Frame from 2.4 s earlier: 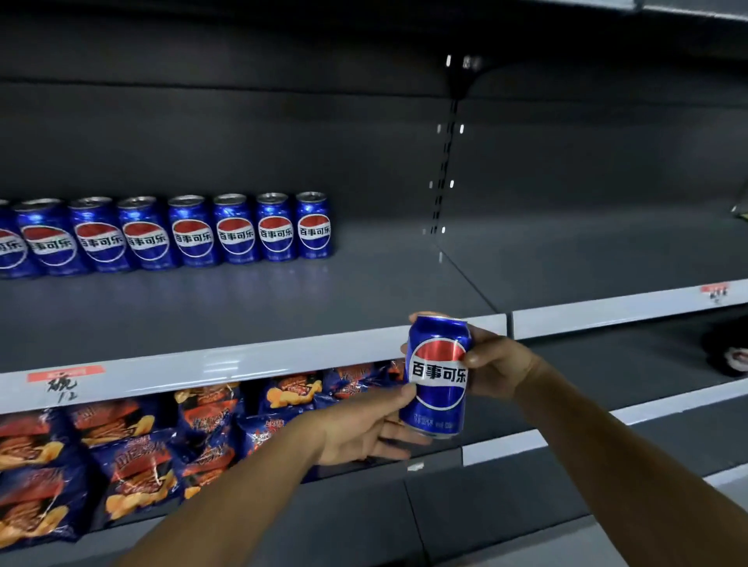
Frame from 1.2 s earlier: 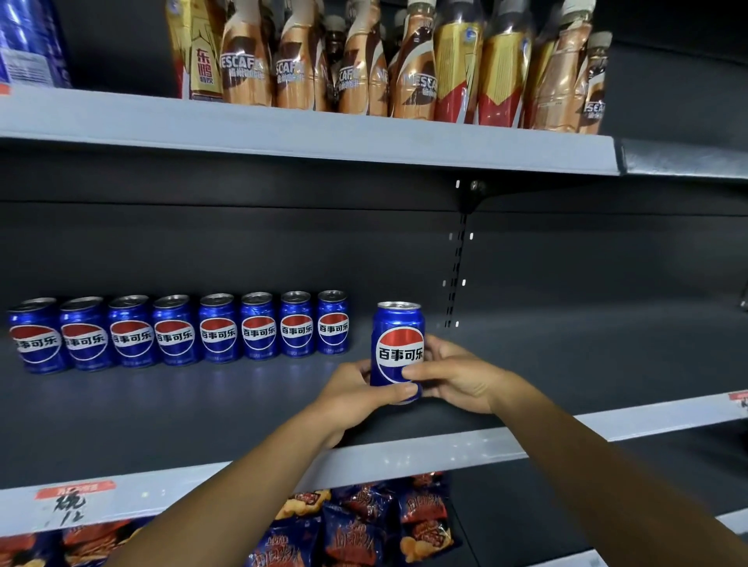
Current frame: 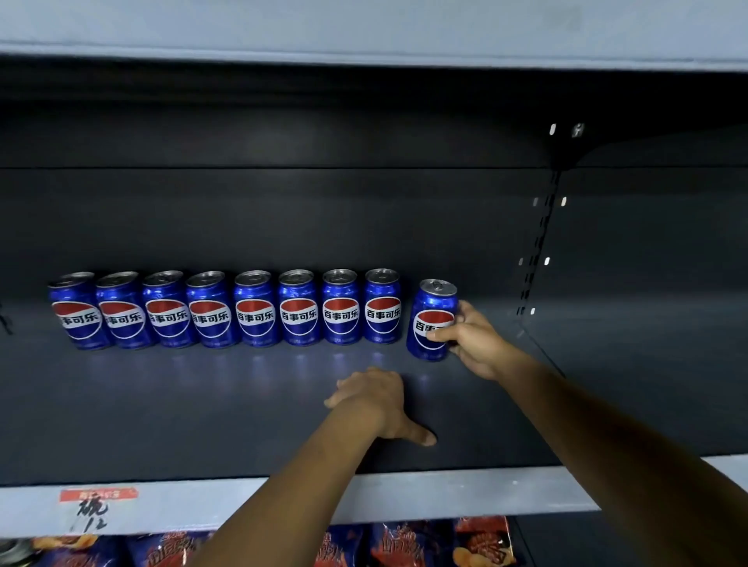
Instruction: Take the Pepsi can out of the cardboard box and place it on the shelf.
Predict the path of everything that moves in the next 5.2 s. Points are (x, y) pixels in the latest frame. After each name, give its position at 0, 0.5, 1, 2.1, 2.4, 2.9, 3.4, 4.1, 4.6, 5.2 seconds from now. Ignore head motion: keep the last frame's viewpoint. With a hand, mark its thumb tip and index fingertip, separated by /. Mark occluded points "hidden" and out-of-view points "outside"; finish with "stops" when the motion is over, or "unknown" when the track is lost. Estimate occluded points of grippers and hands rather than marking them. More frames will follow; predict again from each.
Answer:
blue Pepsi can: (432, 319) (424, 308) stops
left hand: (430, 441)/(381, 399) (429, 440)/(384, 400) (430, 441)/(385, 397) (433, 440)/(386, 395) (430, 436)/(379, 391) (433, 433)/(409, 418) (530, 554)/(530, 524) outside outside outside
right hand: (426, 339)/(432, 306) (419, 328)/(420, 301) (418, 324)/(427, 300) (419, 351)/(441, 327) (427, 382)/(439, 353) (488, 416)/(483, 393) (545, 494)/(537, 498) outside outside outside

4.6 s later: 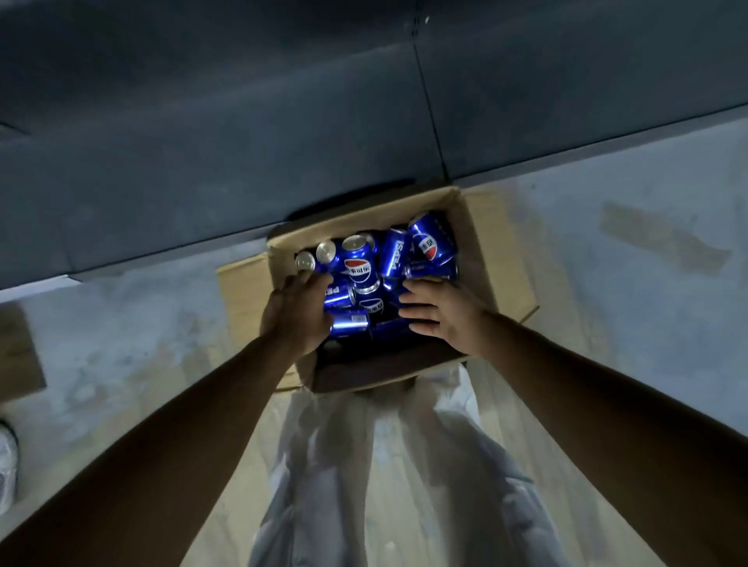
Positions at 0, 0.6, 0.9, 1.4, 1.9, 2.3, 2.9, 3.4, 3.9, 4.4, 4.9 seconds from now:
blue Pepsi can: (347, 323) (347, 323) (350, 321) (346, 323) (298, 284) hidden hidden hidden hidden hidden hidden
left hand: (329, 310)/(330, 273) (342, 340)/(339, 299) (341, 340)/(336, 307) (348, 340)/(335, 314) (325, 304)/(318, 283) (44, 279)/(164, 204) unknown
right hand: (406, 283)/(399, 287) (383, 304)/(381, 304) (377, 306)/(374, 306) (383, 307)/(380, 306) (396, 286)/(379, 277) (310, 208)/(284, 151) unknown

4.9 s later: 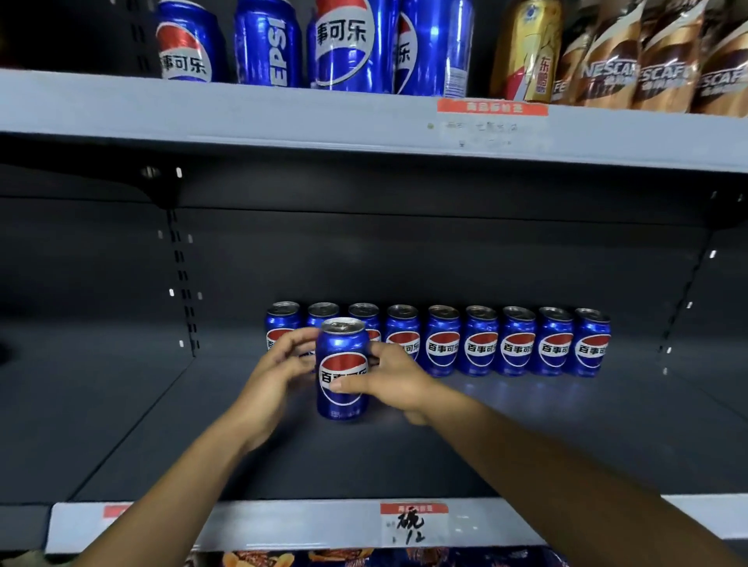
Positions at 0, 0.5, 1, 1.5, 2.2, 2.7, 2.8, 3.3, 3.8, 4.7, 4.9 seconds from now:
blue Pepsi can: (342, 368) (286, 367) (273, 362) stops
left hand: (319, 373)/(325, 335) (305, 403)/(287, 361) (286, 399)/(278, 356) (289, 394)/(281, 351) (285, 394)/(277, 355) (288, 396)/(271, 348) (290, 390)/(255, 337) (426, 384)/(401, 321) outside/(684, 496) outside outside
right hand: (329, 389)/(335, 358) (275, 386)/(287, 354) (269, 373)/(285, 349) (275, 371)/(285, 346) (285, 389)/(291, 356) (294, 392)/(314, 359) (306, 391)/(323, 361) (425, 376)/(426, 363) (715, 512)/(706, 510) outside outside

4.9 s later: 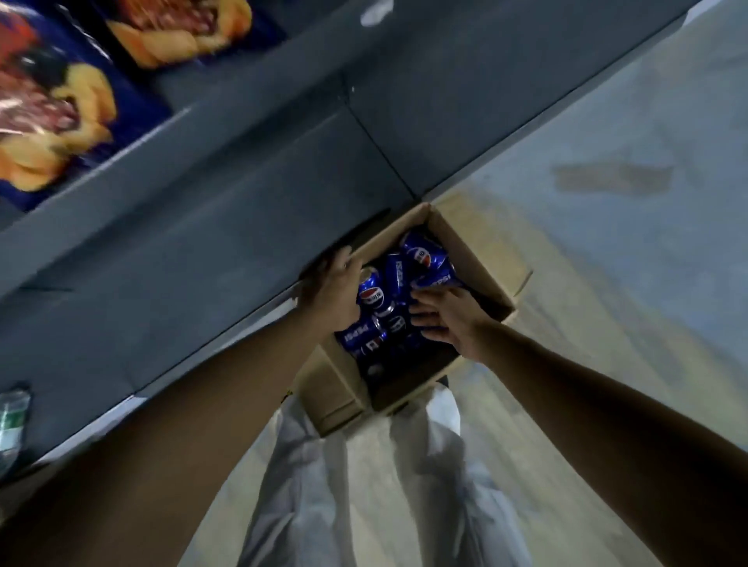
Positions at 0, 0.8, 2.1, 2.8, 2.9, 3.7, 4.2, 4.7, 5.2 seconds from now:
blue Pepsi can: (370, 290) (384, 301) (405, 258) hidden hidden hidden hidden hidden hidden
left hand: (354, 304)/(359, 261) (368, 304)/(384, 272) (408, 287)/(375, 254) unknown
right hand: (418, 295)/(409, 296) (408, 297)/(409, 295) (429, 264)/(426, 260) unknown

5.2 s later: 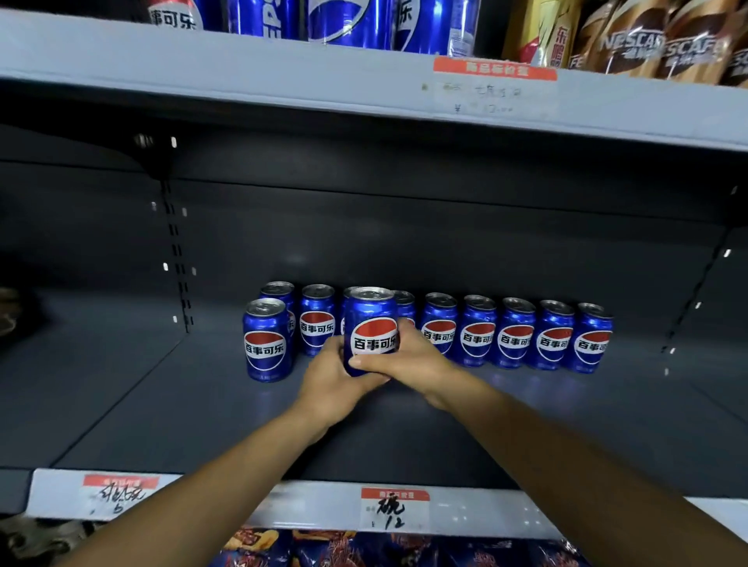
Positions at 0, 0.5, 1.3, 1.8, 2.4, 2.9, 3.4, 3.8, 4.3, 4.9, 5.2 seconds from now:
blue Pepsi can: (372, 332) (330, 336) (310, 339) (310, 339) (313, 341) (312, 341) (312, 341) (312, 341) hidden hidden hidden
left hand: (386, 377)/(361, 343) (328, 380)/(314, 358) (310, 389)/(305, 374) (313, 387)/(304, 368) (315, 394)/(308, 382) (376, 394)/(365, 381) (552, 454)/(553, 445) outside outside outside outside
right hand: (348, 362)/(368, 329) (308, 359)/(335, 337) (294, 366)/(330, 334) (301, 370)/(331, 333) (303, 376)/(340, 339) (366, 377)/(392, 354) (544, 421)/(541, 415) (687, 532)/(682, 529) outside outside outside

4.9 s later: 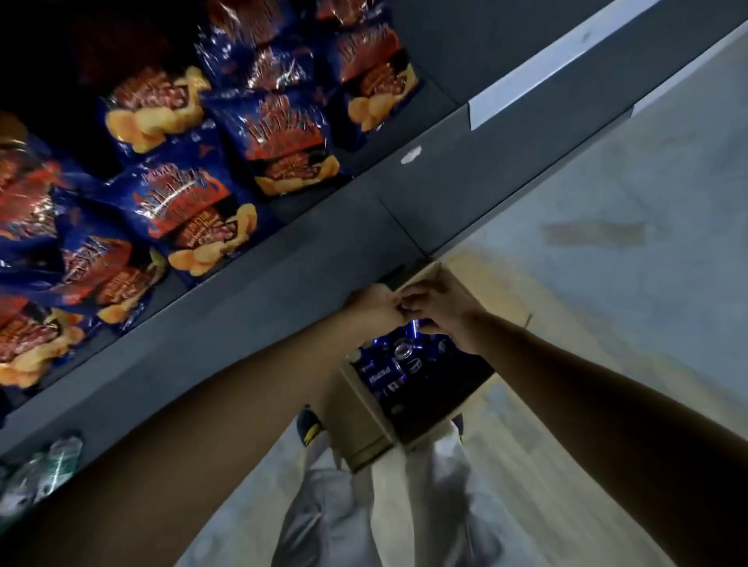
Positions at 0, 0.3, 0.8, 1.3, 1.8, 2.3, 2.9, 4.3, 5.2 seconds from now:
blue Pepsi can: (379, 374) (379, 374) (379, 374) (392, 366) (390, 371) (396, 365) (400, 324) outside hidden
left hand: (411, 311)/(390, 325) (396, 342)/(390, 344) (388, 370)/(380, 358) (397, 379)/(384, 356) (391, 379)/(387, 357) (401, 376)/(389, 354) (411, 337)/(387, 309) outside unknown
right hand: (412, 300)/(399, 295) (416, 341)/(409, 338) (418, 359)/(418, 360) (415, 359)/(416, 364) (413, 357)/(412, 355) (416, 357)/(414, 356) (424, 325)/(422, 331) outside/(388, 68) unknown

